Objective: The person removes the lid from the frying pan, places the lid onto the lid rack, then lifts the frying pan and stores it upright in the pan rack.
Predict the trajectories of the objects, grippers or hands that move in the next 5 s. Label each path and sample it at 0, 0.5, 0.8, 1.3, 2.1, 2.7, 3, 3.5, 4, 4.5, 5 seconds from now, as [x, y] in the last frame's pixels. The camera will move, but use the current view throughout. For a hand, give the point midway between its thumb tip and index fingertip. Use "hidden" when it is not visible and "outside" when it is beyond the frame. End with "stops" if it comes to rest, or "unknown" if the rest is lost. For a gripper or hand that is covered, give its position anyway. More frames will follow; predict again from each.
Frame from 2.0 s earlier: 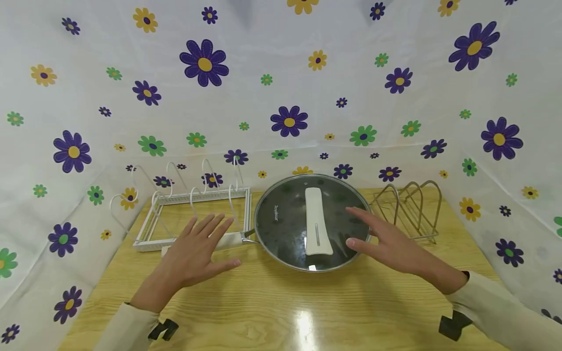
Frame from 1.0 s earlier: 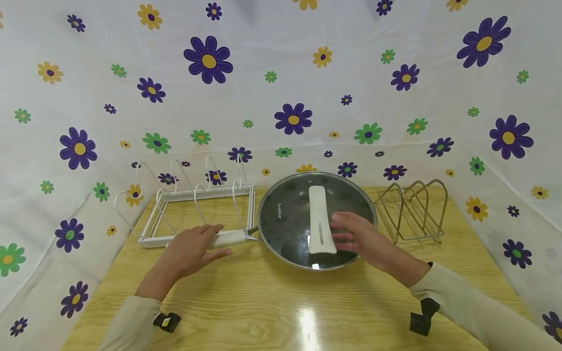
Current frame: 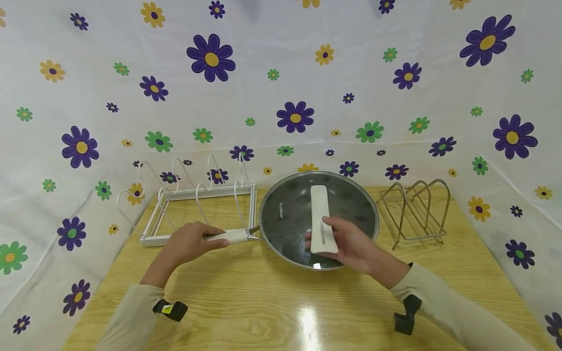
glass lid with white handle: [319, 219] [319, 218] [319, 219] [320, 219] [319, 220] [318, 220] [319, 220] [318, 221] [321, 218] [326, 212] [331, 204]
right hand: [310, 214] [304, 215] [300, 217] [298, 221] [299, 221] [299, 222] [300, 221] [301, 221] [304, 219] [310, 215] [316, 209]

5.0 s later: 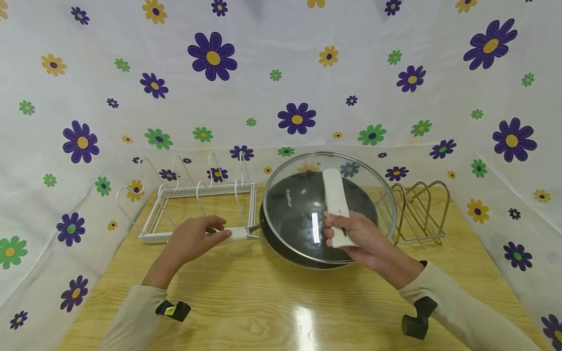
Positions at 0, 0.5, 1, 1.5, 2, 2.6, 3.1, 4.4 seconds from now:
glass lid with white handle: [330, 208] [343, 202] [363, 198] [391, 196] [414, 198] [441, 193] [461, 187] [496, 170]
left hand: [225, 225] [244, 207] [269, 196] [295, 186] [326, 188] [342, 185] [358, 186] [381, 186]
right hand: [315, 212] [327, 207] [345, 204] [368, 204] [387, 207] [407, 204] [423, 201] [442, 188]

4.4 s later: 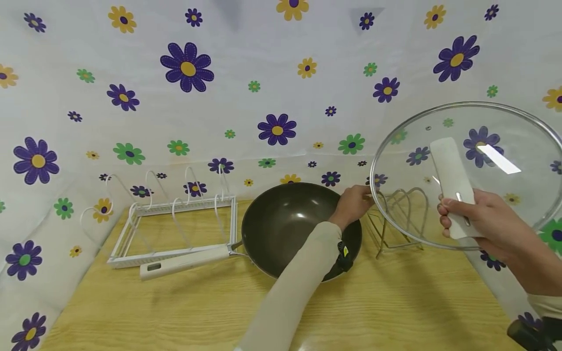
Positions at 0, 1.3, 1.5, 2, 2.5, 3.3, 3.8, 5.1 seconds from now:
glass lid with white handle: [470, 175] [480, 161] [476, 163] [462, 169] [446, 176] [430, 181] [427, 185] [421, 186]
right hand: [422, 195] [422, 195] [419, 197] [409, 207] [400, 213] [390, 218] [388, 220] [384, 221]

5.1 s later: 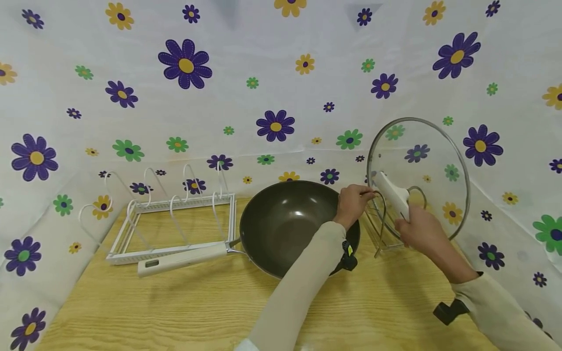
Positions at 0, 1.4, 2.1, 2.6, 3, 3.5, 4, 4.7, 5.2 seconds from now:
glass lid with white handle: [418, 182] [403, 186] stops
left hand: [361, 191] [357, 191] [356, 192] [357, 192] [350, 191] [327, 189] [287, 206] [214, 237] [197, 248]
right hand: [381, 217] [376, 220] [371, 216] [370, 214] [373, 213] [373, 209] [350, 212] [331, 216] [334, 212]

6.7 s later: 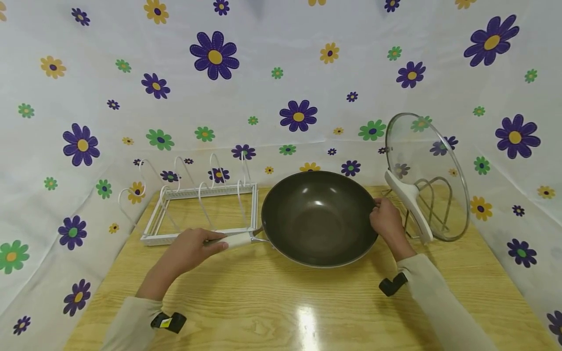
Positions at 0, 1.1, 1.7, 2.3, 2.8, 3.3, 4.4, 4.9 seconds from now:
dark frying pan with white handle: [321, 218] [319, 215] [318, 212] [316, 210] [315, 210] [315, 209] [309, 209] [310, 209]
left hand: [223, 236] [226, 243] [231, 250] [234, 255] [238, 260] [248, 266] [286, 287] [292, 286]
right hand: [362, 201] [356, 195] [351, 189] [346, 185] [345, 184] [340, 180] [323, 171] [322, 171]

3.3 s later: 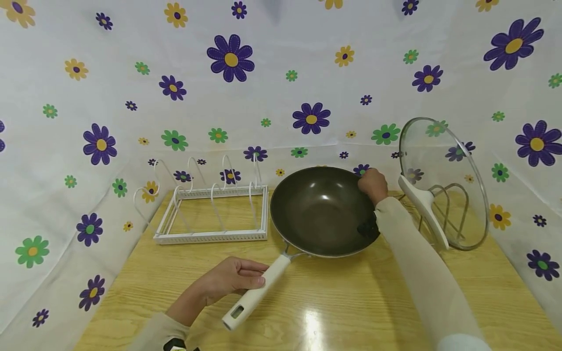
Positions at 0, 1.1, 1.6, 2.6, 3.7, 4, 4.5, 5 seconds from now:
left hand: [259, 268] [297, 290] [303, 289] [299, 266] [321, 259] [323, 268] [322, 269] [320, 274]
right hand: [351, 184] [334, 174] [332, 174] [330, 177] [344, 264] [342, 278] [314, 299] [300, 296]

